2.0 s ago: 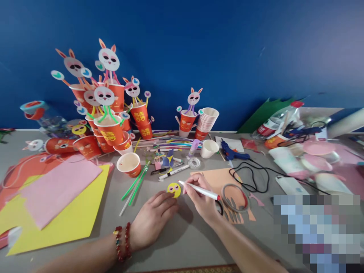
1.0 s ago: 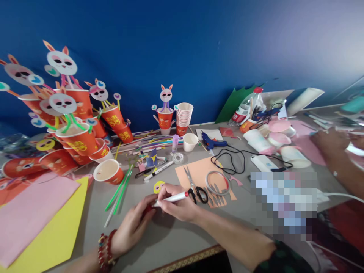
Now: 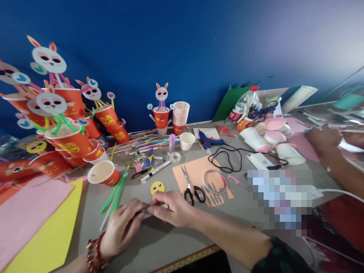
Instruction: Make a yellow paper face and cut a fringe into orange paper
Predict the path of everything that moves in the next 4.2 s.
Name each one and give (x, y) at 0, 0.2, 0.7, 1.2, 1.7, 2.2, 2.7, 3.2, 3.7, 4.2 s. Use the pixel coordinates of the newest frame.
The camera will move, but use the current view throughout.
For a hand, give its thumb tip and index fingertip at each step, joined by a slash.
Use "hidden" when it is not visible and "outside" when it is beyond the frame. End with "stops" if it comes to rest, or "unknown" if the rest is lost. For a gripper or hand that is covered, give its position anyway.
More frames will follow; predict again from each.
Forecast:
white marker with red cap: (155, 208) (151, 215) (151, 208) (172, 169) (194, 151) (211, 159) (193, 154) (145, 157) (142, 168) (142, 168)
left hand: (141, 214)/(149, 206) (138, 220)/(148, 210) (133, 226)/(142, 199) (151, 203)/(155, 188) (154, 202)/(158, 186) (155, 195)/(160, 185) (151, 199)/(157, 188) (150, 198)/(155, 187) (150, 199)/(158, 188) (184, 217)/(187, 193)
right hand: (149, 210)/(154, 212) (145, 223)/(150, 221) (155, 199)/(161, 206) (177, 170)/(176, 172) (193, 154)/(191, 153) (216, 161)/(212, 160) (203, 157)/(195, 155) (156, 158)/(148, 154) (208, 184)/(205, 177) (212, 189)/(206, 190)

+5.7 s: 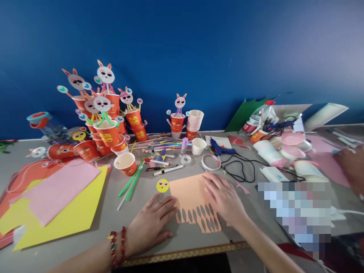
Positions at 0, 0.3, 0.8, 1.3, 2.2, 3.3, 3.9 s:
yellow paper face: (163, 185) (163, 185) (163, 185) (163, 185) (138, 188) stops
orange paper sheet with cutouts: (192, 200) (194, 196) (193, 199) (195, 200) (168, 201) (176, 201) (175, 200)
black-handled scissors: (198, 191) (198, 191) (219, 175) (228, 176) (223, 173) stops
left hand: (171, 233)/(180, 209) (171, 230)/(179, 209) (169, 228)/(179, 208) (168, 227)/(179, 209) (138, 224)/(151, 209) (173, 220)/(181, 213) (173, 211)/(179, 205)
right hand: (206, 190)/(199, 179) (187, 215)/(183, 187) (204, 203)/(203, 180) (216, 195)/(212, 178) (183, 206)/(181, 184) (200, 183)/(195, 181) (192, 179)/(187, 178)

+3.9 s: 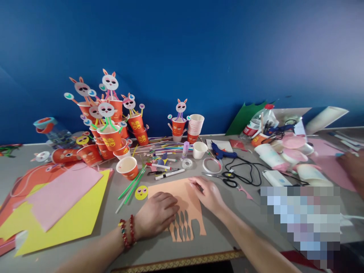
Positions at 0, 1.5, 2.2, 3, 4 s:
black ballpoint pen: (158, 172) (165, 172) (202, 202) (263, 196) (214, 211)
left hand: (176, 217)/(182, 210) (173, 210)/(180, 202) (179, 208)/(173, 217) (145, 188)/(142, 201) (178, 223)/(186, 209)
right hand: (194, 184)/(189, 183) (173, 170)/(171, 170) (186, 195)/(189, 207) (257, 188)/(249, 196) (203, 203)/(194, 198)

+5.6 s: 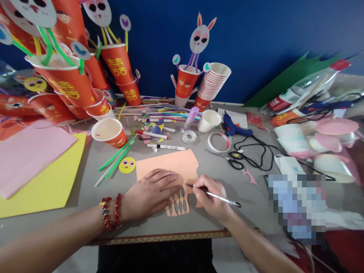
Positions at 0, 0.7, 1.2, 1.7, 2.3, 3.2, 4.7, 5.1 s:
right hand: (197, 187)/(198, 193) (196, 186)/(198, 193) (196, 187)/(198, 194) (197, 189)/(199, 197) (199, 192)/(201, 200) (198, 186)/(200, 193) stops

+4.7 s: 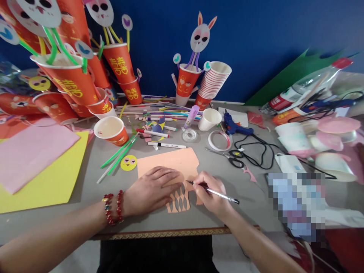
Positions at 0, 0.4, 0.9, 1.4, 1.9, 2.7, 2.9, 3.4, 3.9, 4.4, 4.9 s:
right hand: (196, 183)/(198, 190) (197, 184)/(200, 191) (199, 185)/(202, 193) (200, 187)/(203, 195) (201, 190)/(203, 198) (203, 183)/(205, 190) (201, 181)/(204, 189) (201, 181)/(203, 189) (201, 182)/(203, 188) (201, 184)/(204, 191) (202, 187)/(206, 194)

